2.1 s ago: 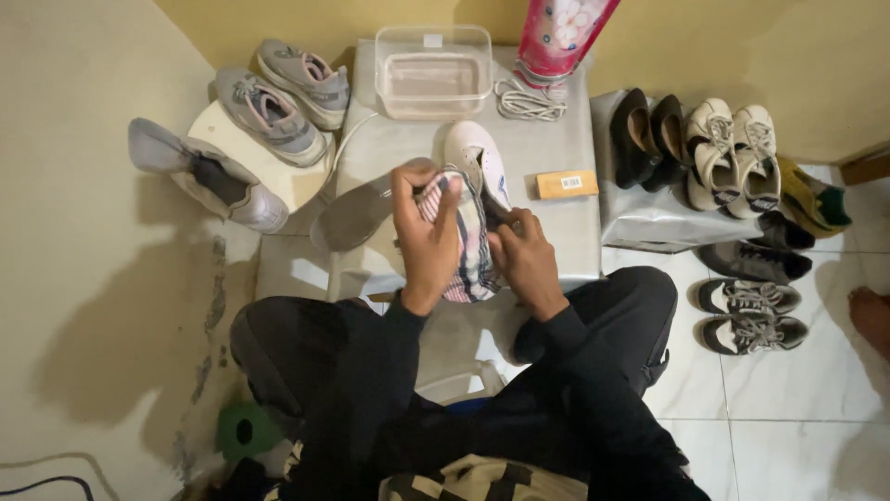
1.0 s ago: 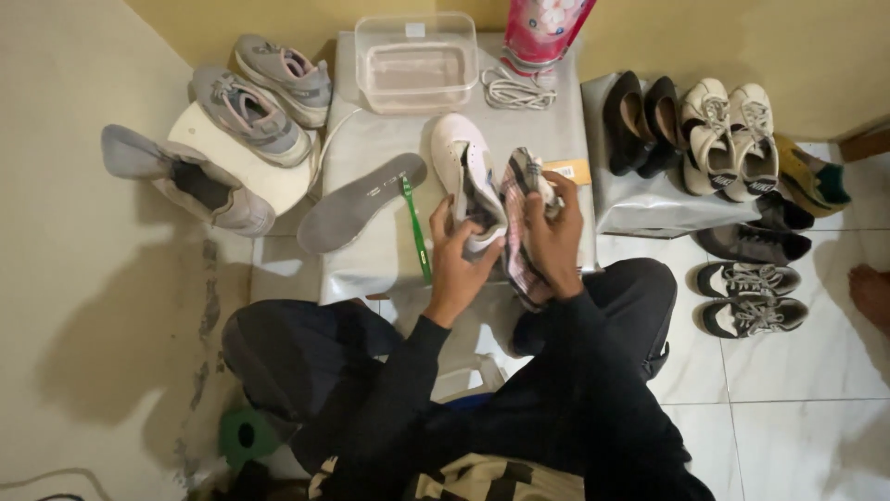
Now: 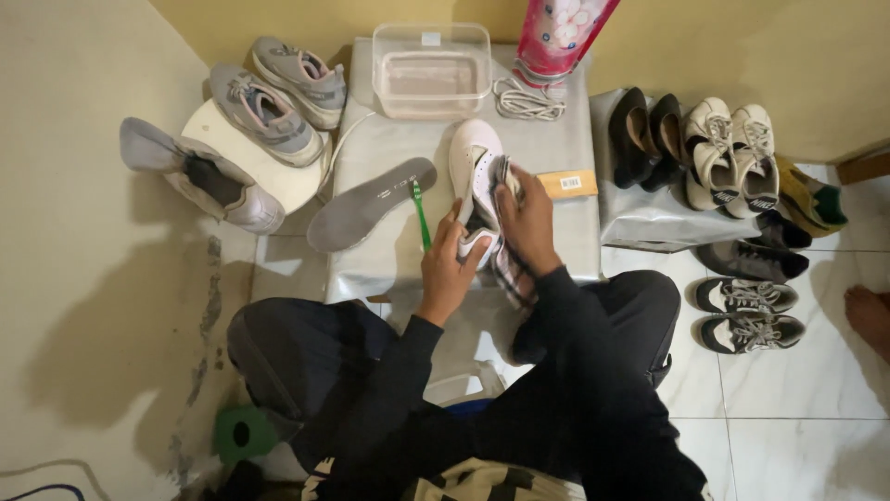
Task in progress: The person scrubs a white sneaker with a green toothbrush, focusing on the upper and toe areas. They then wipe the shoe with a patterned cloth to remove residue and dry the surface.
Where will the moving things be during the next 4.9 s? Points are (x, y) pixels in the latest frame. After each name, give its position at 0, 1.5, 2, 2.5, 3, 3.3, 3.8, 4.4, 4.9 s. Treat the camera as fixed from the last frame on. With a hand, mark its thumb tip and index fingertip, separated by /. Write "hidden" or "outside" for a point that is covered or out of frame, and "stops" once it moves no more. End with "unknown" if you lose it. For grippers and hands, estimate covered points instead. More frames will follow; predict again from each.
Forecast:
white sneaker: (477, 192) (470, 196) (473, 207) stops
plaid cloth: (510, 244) (512, 193) (514, 206) (512, 187) (516, 213) (510, 262) (518, 249) (509, 276) (490, 281)
left hand: (492, 238)/(467, 241) (490, 236)/(464, 239) (492, 260)/(466, 260) (493, 257)/(465, 257) (494, 259)/(463, 258) (494, 261)/(463, 255) (494, 258)/(463, 253) (490, 255)/(463, 249) (458, 243)/(467, 236)
right hand: (501, 185)/(510, 167) (486, 145)/(478, 133) (487, 161)/(485, 152) (463, 161)/(458, 157) (480, 165)/(474, 147) (497, 234)/(484, 214) (497, 204)/(491, 180) (515, 256)/(516, 225) (481, 283)/(484, 281)

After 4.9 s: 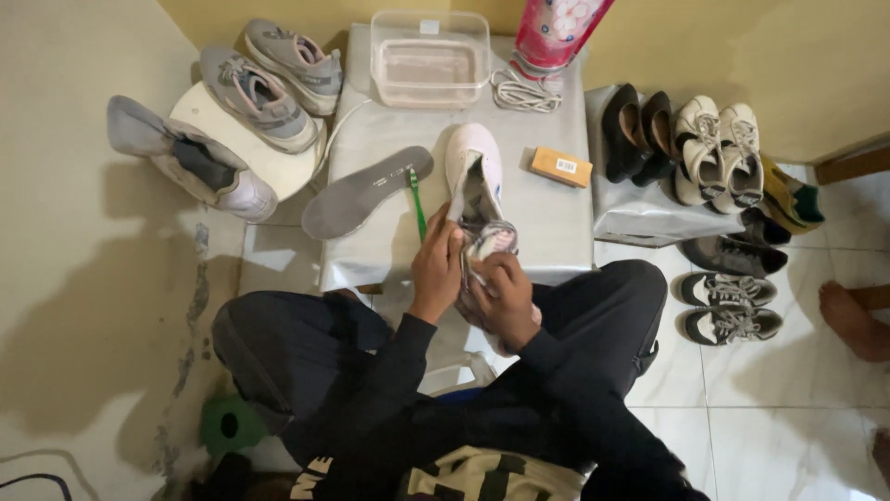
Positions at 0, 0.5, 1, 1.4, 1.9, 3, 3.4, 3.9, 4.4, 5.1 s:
plaid cloth: (487, 267) (499, 278) (491, 276) (495, 274) (488, 289) (514, 244) (515, 187) (527, 242) (506, 196) (521, 207)
left hand: (456, 229)/(464, 223) (461, 227)/(463, 231) (458, 224)/(461, 233) (460, 222)/(461, 231) (461, 225)/(461, 230) (461, 224)/(461, 227) (461, 224)/(463, 229) (463, 226)/(469, 231) (476, 195)/(444, 142) (455, 177)/(451, 155)
right hand: (478, 269)/(481, 267) (513, 240)/(526, 239) (487, 265)/(497, 264) (483, 264)/(494, 262) (491, 260)/(501, 265) (510, 160)/(514, 171) (495, 122)/(496, 112) (507, 193)/(508, 174) (495, 154)/(507, 133) (495, 154)/(500, 129)

